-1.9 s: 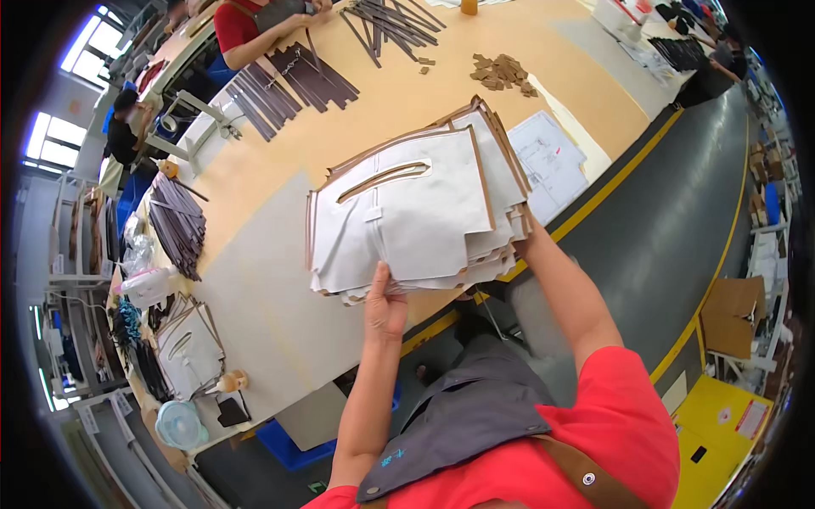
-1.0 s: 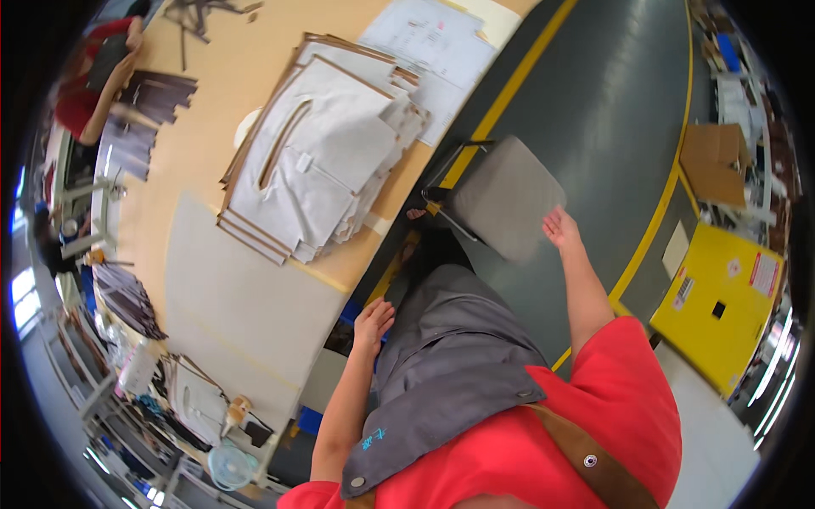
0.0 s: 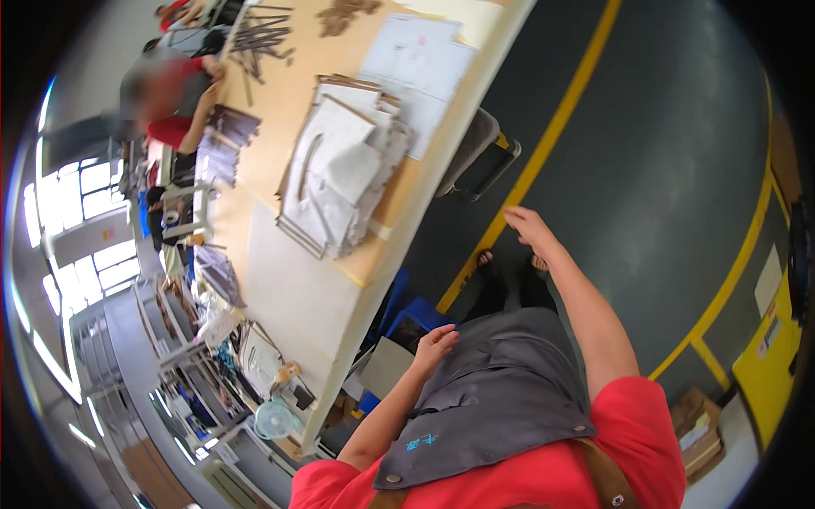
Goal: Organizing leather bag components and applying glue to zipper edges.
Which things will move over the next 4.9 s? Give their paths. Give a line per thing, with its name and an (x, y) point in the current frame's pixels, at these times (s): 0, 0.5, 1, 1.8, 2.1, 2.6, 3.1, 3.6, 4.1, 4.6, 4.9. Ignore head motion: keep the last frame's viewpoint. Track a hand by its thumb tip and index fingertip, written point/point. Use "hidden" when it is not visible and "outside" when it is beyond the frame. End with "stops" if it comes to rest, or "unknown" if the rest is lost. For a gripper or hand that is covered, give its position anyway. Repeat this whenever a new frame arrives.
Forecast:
stack of gray lining panels with brown trim: (341, 168) (341, 168) (332, 168) (321, 161) (318, 140) stops
smaller stack of gray lining panels: hidden hidden hidden hidden (206, 135) (351, 7) outside outside stops
gray lining panel with zipper slot: (331, 172) (331, 172) (326, 175) (316, 176) (260, 187) (400, 45) (428, 41) (412, 25) (443, 21) (464, 62) (469, 65)
gray lining panel with zipper slot: hidden hidden hidden hidden hidden hidden hidden hidden (403, 37) (413, 62) (417, 61)
left hand: (453, 333)/(453, 326) (436, 266)/(436, 257) (360, 189)/(339, 178) (351, 203)/(337, 210) (359, 279)/(356, 281) (368, 229)/(361, 231) (435, 103)/(428, 103) (391, 54)/(370, 48) (383, 90)/(383, 99) (396, 131)/(403, 134) (402, 134)/(410, 138)
right hand: (504, 214)/(502, 209) (380, 112)/(380, 104) (368, 105)/(371, 90) (342, 125)/(342, 125) (260, 176)/(259, 174) outside outside outside outside (466, 5)/(467, 12) (470, 4)/(471, 13)

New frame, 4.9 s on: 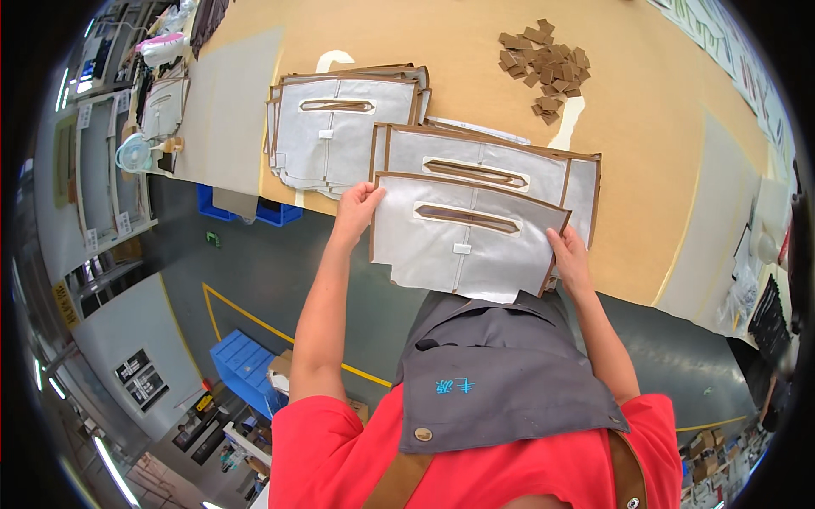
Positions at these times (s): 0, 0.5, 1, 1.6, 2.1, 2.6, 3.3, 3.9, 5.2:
gray lining panel with zipper slot: (462, 242) (466, 244) (468, 244) (470, 239) (507, 227) (714, 171) (726, 150) (736, 140) (736, 140)
gray lining panel with zipper slot: (475, 172) (479, 172) (480, 173) (484, 169) (517, 153) (721, 121) (730, 109) (739, 109) (739, 109)
left hand: (383, 187)/(385, 192) (393, 189)/(391, 192) (398, 187)/(386, 182) (394, 185)/(388, 181) (392, 172)/(396, 167) (663, 95)/(660, 96) (686, 83)/(678, 81) (686, 79)/(672, 66) (521, 184)/(525, 175)
right hand: (550, 229)/(544, 223) (554, 229)/(552, 231) (553, 227)/(562, 229) (553, 224)/(552, 228) (592, 223)/(592, 229) (739, 181)/(736, 186) (745, 157)/(747, 162) (746, 148)/(756, 151) (519, 221)/(521, 199)

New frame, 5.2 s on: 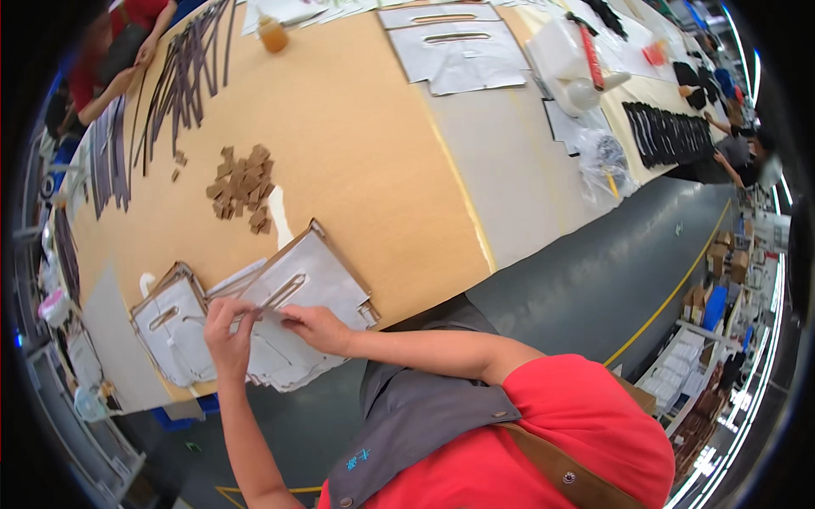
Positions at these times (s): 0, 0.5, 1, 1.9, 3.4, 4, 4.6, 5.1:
gray lining panel with zipper slot: (274, 333) (420, 173) (461, 94) (461, 95) (464, 71) stops
gray lining panel with zipper slot: hidden (294, 315) (294, 315) (294, 315) (294, 315) (292, 319) (346, 274) (474, 133)
small metal thread snips: (540, 87) (540, 87) (537, 87) (533, 88) (549, 123) (559, 122) stops
left hand: (253, 312)/(248, 306) (324, 204)/(316, 199) (389, 64)/(385, 70) (388, 80)/(362, 74) (396, 172)/(385, 163) (295, 268)/(282, 260) (285, 302)/(273, 285) (385, 118)/(383, 124)
right hand: (291, 327)/(281, 310) (469, 133)/(467, 128) (512, 73)/(519, 83) (535, 116)/(536, 101) (553, 133)/(549, 119) (406, 259)/(397, 240) (389, 223)/(382, 204) (526, 101)/(529, 107)

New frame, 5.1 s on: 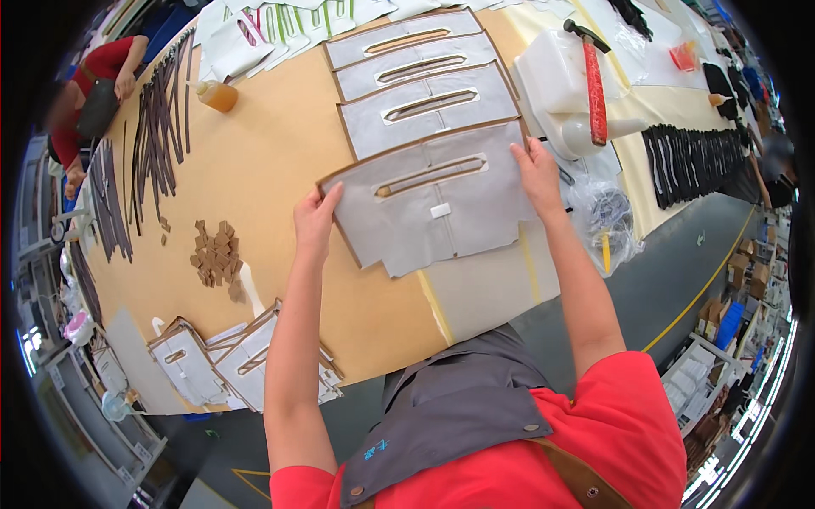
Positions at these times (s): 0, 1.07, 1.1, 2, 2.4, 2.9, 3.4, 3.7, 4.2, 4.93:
gray lining panel with zipper slot: (437, 204) (438, 161) stops
gray lining panel with zipper slot: (267, 369) (267, 369) (267, 369) (269, 384) (340, 345) (459, 221) (457, 218) (477, 204) (451, 202) (451, 202)
gray lining panel with zipper slot: hidden hidden hidden hidden (264, 378) (264, 378) (264, 378) (264, 378) (265, 386) (320, 367)
left hand: (340, 186)/(341, 189) (287, 265)/(277, 257) (283, 281)/(274, 272) (271, 353)/(265, 352) (278, 357)/(272, 349) (365, 195)/(368, 198) (361, 192)/(362, 197) (358, 206)/(346, 205) (286, 335)/(279, 328) (261, 362)/(257, 356)
right hand: (514, 146)/(519, 150) (503, 135)/(513, 115) (496, 145)/(504, 124) (304, 357)/(295, 337) (393, 288)/(392, 278) (524, 165)/(530, 170) (519, 164)/(526, 167) (535, 158)/(546, 150) (409, 257)/(401, 240) (382, 311)/(384, 299)

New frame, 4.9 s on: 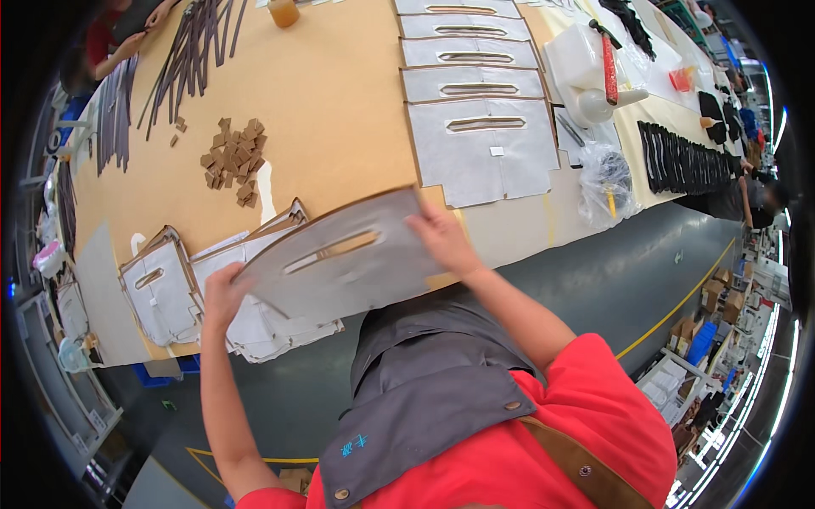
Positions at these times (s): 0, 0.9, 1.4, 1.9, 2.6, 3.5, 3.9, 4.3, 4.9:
gray lining panel with zipper slot: (341, 265) (494, 190) (493, 170) stops
gray lining panel with zipper slot: hidden (266, 287) (266, 287) (263, 293) (260, 295) (501, 235) (490, 236) (502, 227) (502, 227)
gray lining panel with zipper slot: hidden hidden hidden hidden hidden (269, 297) (269, 297) (258, 303) (245, 309)
left hand: (255, 278)/(251, 271) (413, 158)/(405, 165) (279, 241)/(267, 223) (276, 252)/(267, 223) (269, 261)/(260, 256) (426, 207)/(421, 209) (412, 200)/(396, 196) (286, 252)/(275, 239) (265, 259)/(257, 257)
right hand: (412, 219)/(412, 212) (543, 155)/(548, 161) (536, 170)/(546, 151) (426, 251)/(429, 233) (302, 264)/(302, 234) (562, 195)/(563, 198) (552, 189)/(560, 183) (458, 194)/(457, 176) (337, 251)/(337, 232)

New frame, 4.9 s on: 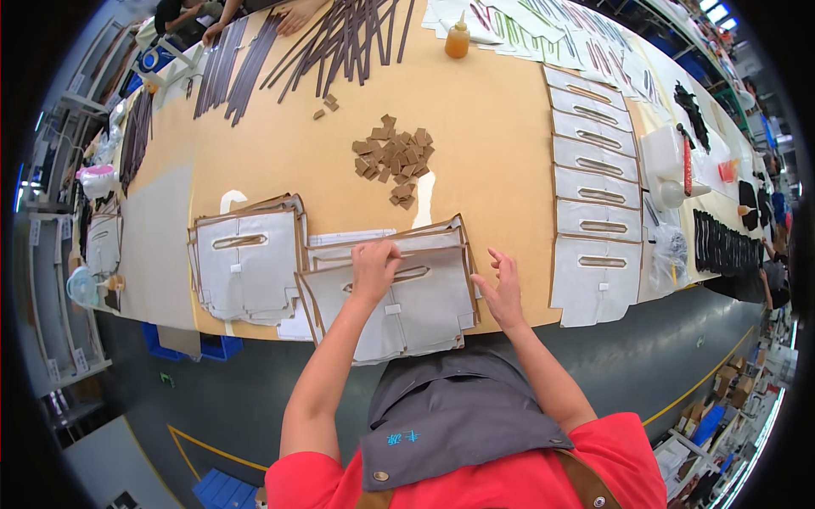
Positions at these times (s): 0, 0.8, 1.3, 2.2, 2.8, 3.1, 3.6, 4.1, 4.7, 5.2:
gray lining panel with zipper slot: (391, 302) (498, 127) (491, 92) stops
gray lining panel with zipper slot: hidden (396, 305) (396, 305) (398, 298) (396, 306) (417, 300) (494, 134) (486, 134) (497, 119) (497, 119)
left hand: (400, 261)/(394, 257) (407, 115)/(400, 119) (417, 66)/(409, 71) (429, 254)/(432, 236) (407, 284)/(404, 270) (342, 283)/(339, 270) (425, 90)/(422, 97) (421, 91)/(416, 98) (441, 127)/(430, 115) (422, 258)/(424, 245)
right hand: (480, 272)/(485, 255) (544, 124)/(543, 130) (535, 82)/(542, 86) (490, 230)/(488, 225) (463, 291)/(464, 280) (487, 261)/(488, 259) (550, 112)/(547, 115) (538, 104)/(547, 113) (542, 101)/(551, 90) (481, 248)/(482, 230)

